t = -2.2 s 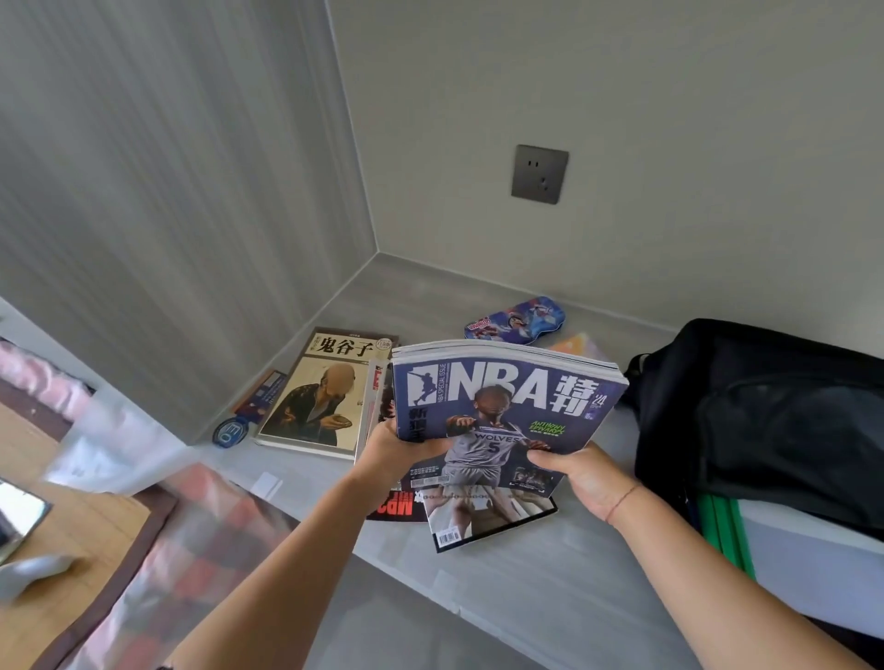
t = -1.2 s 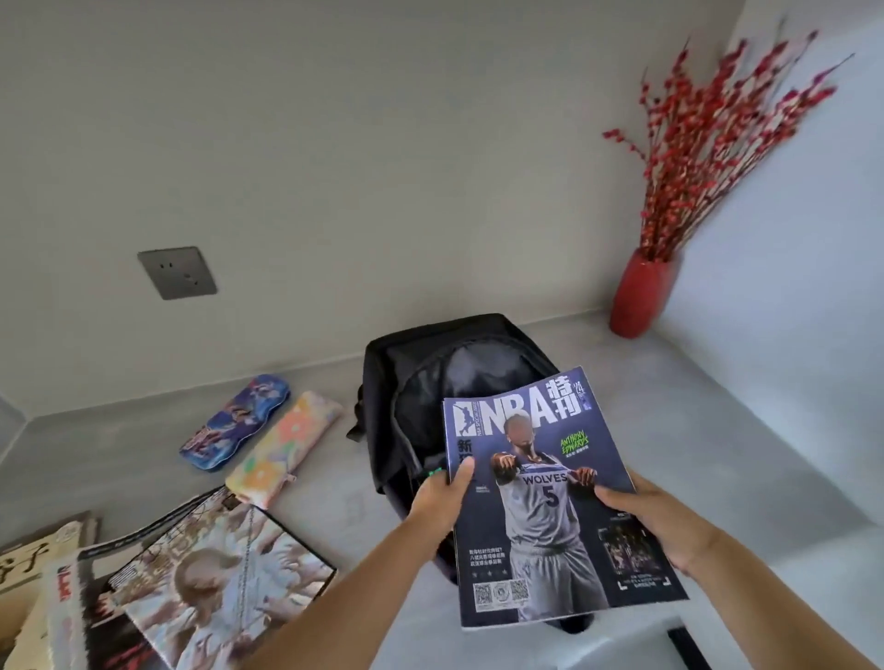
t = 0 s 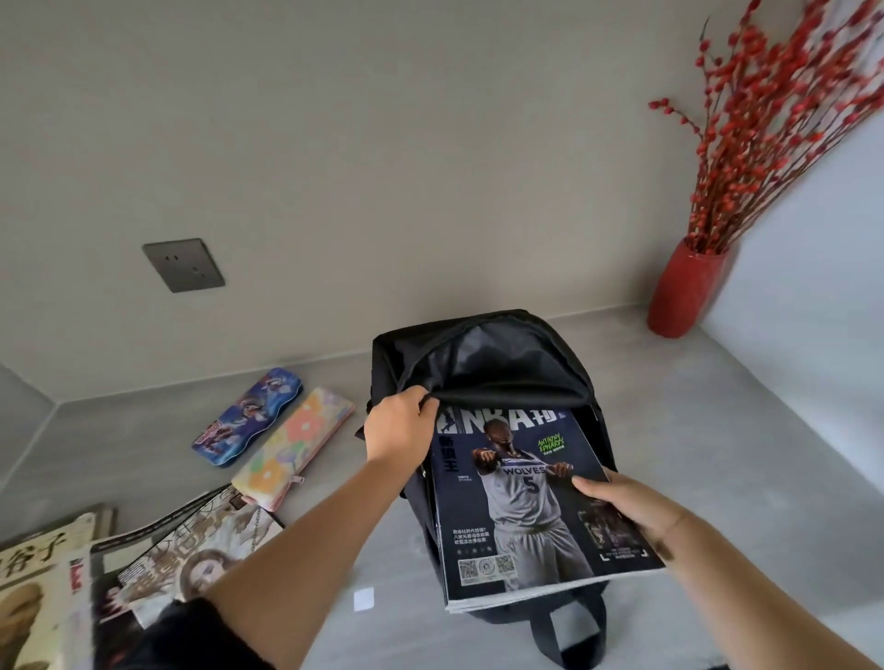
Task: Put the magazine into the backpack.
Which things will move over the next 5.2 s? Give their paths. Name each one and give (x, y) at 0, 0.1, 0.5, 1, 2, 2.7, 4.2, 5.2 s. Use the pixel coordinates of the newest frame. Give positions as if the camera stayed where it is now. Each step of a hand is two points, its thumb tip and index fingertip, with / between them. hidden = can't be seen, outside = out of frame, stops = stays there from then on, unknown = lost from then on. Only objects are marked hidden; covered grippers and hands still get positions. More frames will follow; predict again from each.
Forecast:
stack of magazines with blue NBA cover: (528, 495) (522, 486) (525, 493) (506, 439) (463, 467) stops
stack of magazines with illustrated girl cover: (193, 566) (193, 566) (193, 566) (193, 566) (219, 602) (162, 619) (162, 566) (538, 464)
black Nike backpack: (483, 401) (481, 402) (485, 407) (492, 447) (472, 430) (472, 430) (472, 430) (447, 432)
left hand: (426, 392)/(422, 409) (422, 396)/(418, 413) (433, 396)/(433, 402) (428, 398)/(433, 400) (217, 534)/(208, 518) (91, 654)/outside (127, 633)/(115, 605) (430, 453)/(443, 421)
right hand: (569, 484)/(558, 480) (553, 468)/(546, 454) (583, 536)/(577, 495) (557, 445)/(556, 426) (320, 532)/(317, 512) (226, 619)/(248, 581) (252, 566)/(225, 545) (578, 479)/(574, 463)

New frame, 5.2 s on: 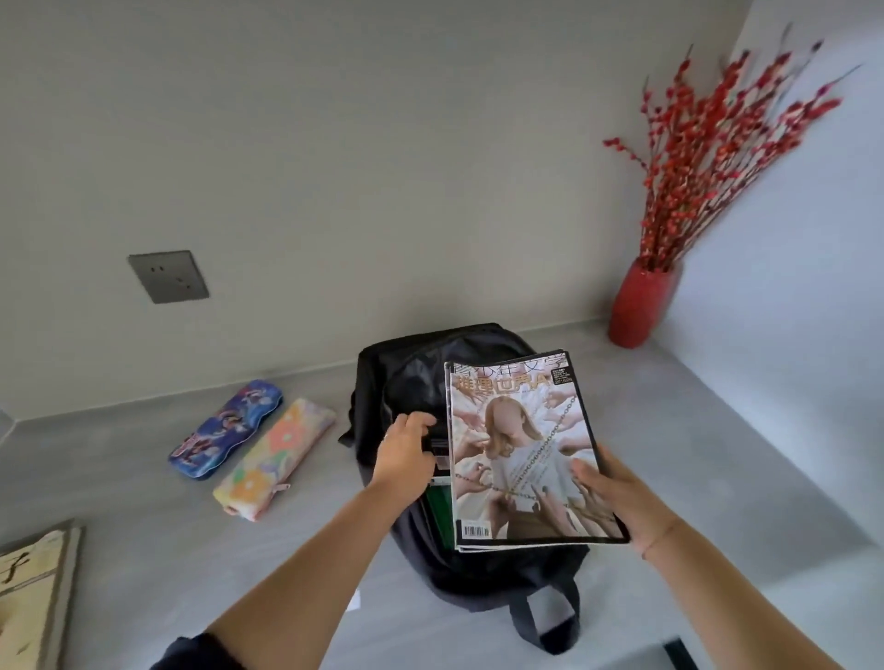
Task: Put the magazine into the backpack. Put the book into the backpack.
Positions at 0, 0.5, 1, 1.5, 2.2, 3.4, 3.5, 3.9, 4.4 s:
stack of magazines with illustrated girl cover: (525, 453) (556, 522) (502, 480) (508, 477) (494, 439) hidden hidden hidden hidden
beige book with Chinese title: (28, 608) (28, 608) (28, 608) (28, 608) (28, 608) (35, 639) (44, 638) (38, 650) (146, 532)
black Nike backpack: (435, 435) (458, 431) (469, 442) (473, 449) (481, 457) (430, 411) stops
left hand: (423, 451)/(434, 422) (451, 386)/(449, 390) (461, 386)/(458, 393) (451, 387)/(450, 393) (441, 398)/(443, 402) outside outside outside (25, 548)/(46, 567)
right hand: (561, 464)/(556, 455) (607, 524)/(594, 510) (536, 466)/(526, 461) (568, 504)/(559, 464) (530, 460)/(530, 446) (2, 618)/(21, 622) (6, 618)/(34, 618) (19, 596)/(28, 605) (132, 512)/(146, 499)

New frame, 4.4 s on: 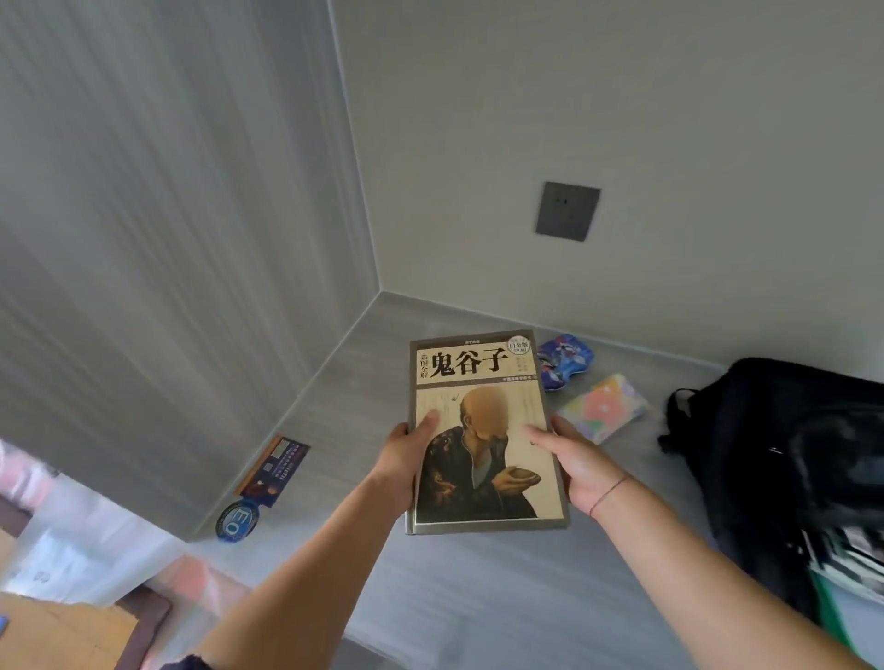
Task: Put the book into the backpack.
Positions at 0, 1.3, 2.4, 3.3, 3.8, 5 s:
beige book with Chinese title: (482, 431) outside outside outside outside hidden
black Nike backpack: (794, 470) (791, 482) (821, 526) (804, 542) (816, 544) (824, 557)
left hand: (439, 407)/(434, 425) outside outside outside (873, 478)/(868, 465) outside
right hand: (521, 423)/(520, 413) outside outside outside outside outside

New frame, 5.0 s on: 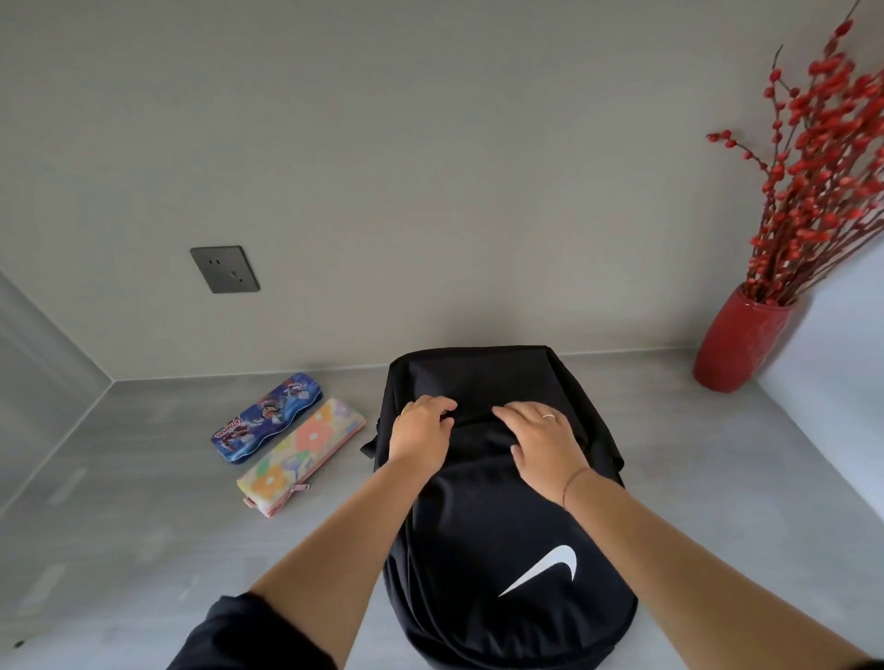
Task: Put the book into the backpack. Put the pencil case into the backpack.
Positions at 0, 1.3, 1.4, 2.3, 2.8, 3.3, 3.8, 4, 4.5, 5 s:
floral pencil pouch: (301, 456) (301, 456) (301, 456) (301, 456) (301, 454) (313, 461) (325, 440) (381, 446) (540, 504) (514, 488)
black Nike backpack: (500, 497) (499, 497) (499, 498) (529, 473) (529, 473) (529, 473) (529, 473) (529, 473) (483, 500) (495, 501)
left hand: (448, 415)/(454, 400) (478, 400)/(477, 404) (479, 380)/(478, 382) (334, 400)/(335, 401) (277, 428)/(277, 438) (301, 449)/(305, 452) (298, 394)/(301, 422) (342, 395)/(348, 409) (467, 420)/(457, 382) (454, 447)/(468, 423)
right hand: (512, 436)/(494, 398) (527, 503)/(512, 475) (531, 501)/(516, 474) (388, 468)/(367, 441) (290, 449)/(312, 453) (303, 455)/(303, 450) (317, 424)/(320, 420) (380, 421)/(377, 426) (538, 478)/(524, 490) (510, 462)/(501, 477)

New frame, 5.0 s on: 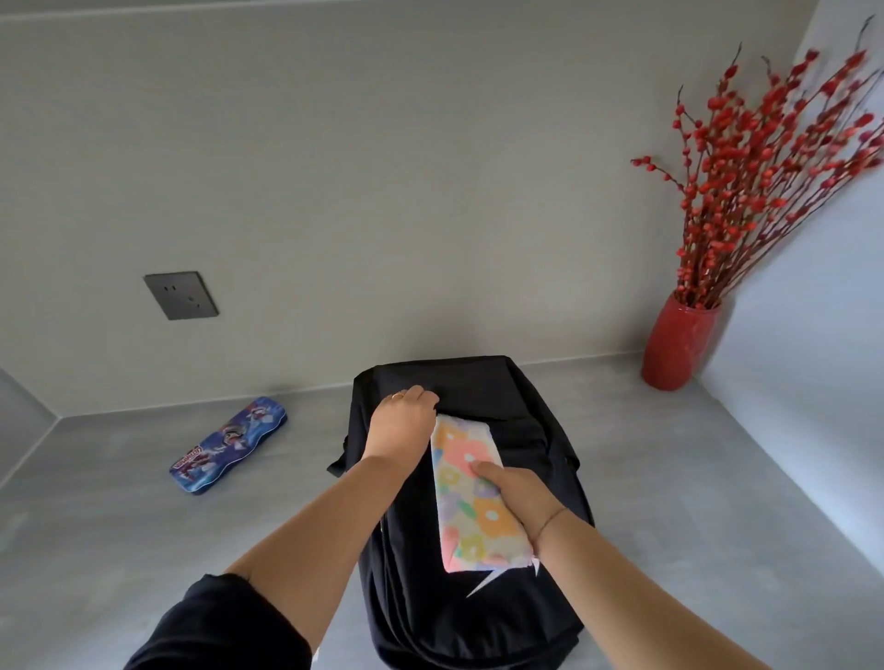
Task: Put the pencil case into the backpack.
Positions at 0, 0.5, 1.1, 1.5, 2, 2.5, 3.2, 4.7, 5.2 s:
floral pencil pouch: (475, 493) (474, 445) (450, 424) (441, 439) hidden hidden hidden hidden hidden
blue cartoon pencil tin: (228, 445) (228, 445) (228, 445) (228, 445) (228, 445) (228, 445) (234, 436) (456, 449) (473, 499)
black Nike backpack: (463, 511) (463, 507) (466, 509) (464, 508) (473, 509) (469, 488) (469, 488) (469, 488) (458, 513)
left hand: (416, 459)/(429, 434) (408, 414)/(425, 396) (396, 415)/(396, 422) (396, 419)/(402, 419) (397, 419)/(406, 420) (348, 426)/(350, 416) (215, 462)/(186, 443) (412, 429)/(400, 398) (428, 404)/(421, 410)
right hand: (469, 468)/(462, 484) (484, 410)/(484, 431) (428, 416)/(420, 416) (445, 426)/(442, 427) (474, 398)/(432, 398) (456, 437)/(455, 424) (249, 442)/(241, 450) (477, 432)/(467, 441) (490, 471)/(477, 484)

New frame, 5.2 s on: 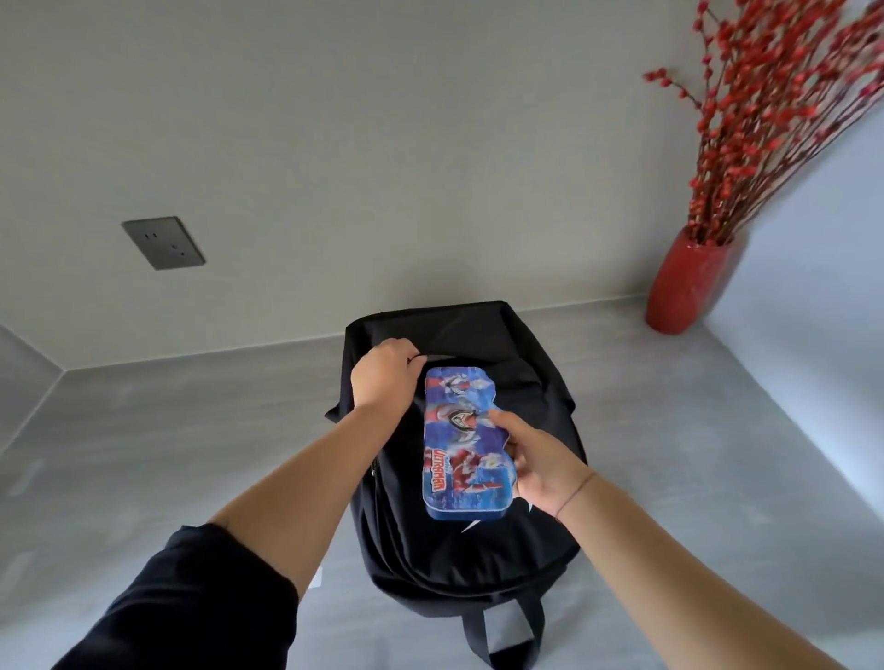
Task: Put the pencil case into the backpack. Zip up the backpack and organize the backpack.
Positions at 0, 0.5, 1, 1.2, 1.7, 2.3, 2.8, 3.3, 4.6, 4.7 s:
blue cartoon pencil tin: (466, 442) (458, 377) (445, 372) (491, 365) (477, 368) (460, 373) hidden hidden hidden hidden
black Nike backpack: (456, 456) (458, 453) (465, 453) (464, 455) (462, 458) (472, 458) (468, 456) (470, 459) (486, 437) (488, 439)
left hand: (419, 349)/(413, 356) (398, 357)/(397, 361) (394, 351)/(388, 357) (393, 360)/(387, 368) (400, 382)/(394, 375) (382, 394)/(380, 382) (388, 398)/(387, 399) (409, 392)/(407, 383) (358, 469)/(359, 474) (354, 480)/(366, 476)
right hand: (482, 414)/(469, 427) (486, 362)/(482, 375) (476, 357)/(476, 364) (451, 366)/(457, 365) (444, 375)/(440, 376) (388, 385)/(390, 382) (462, 367)/(468, 372) (515, 359)/(517, 368) (375, 468)/(383, 450) (376, 468)/(386, 454)

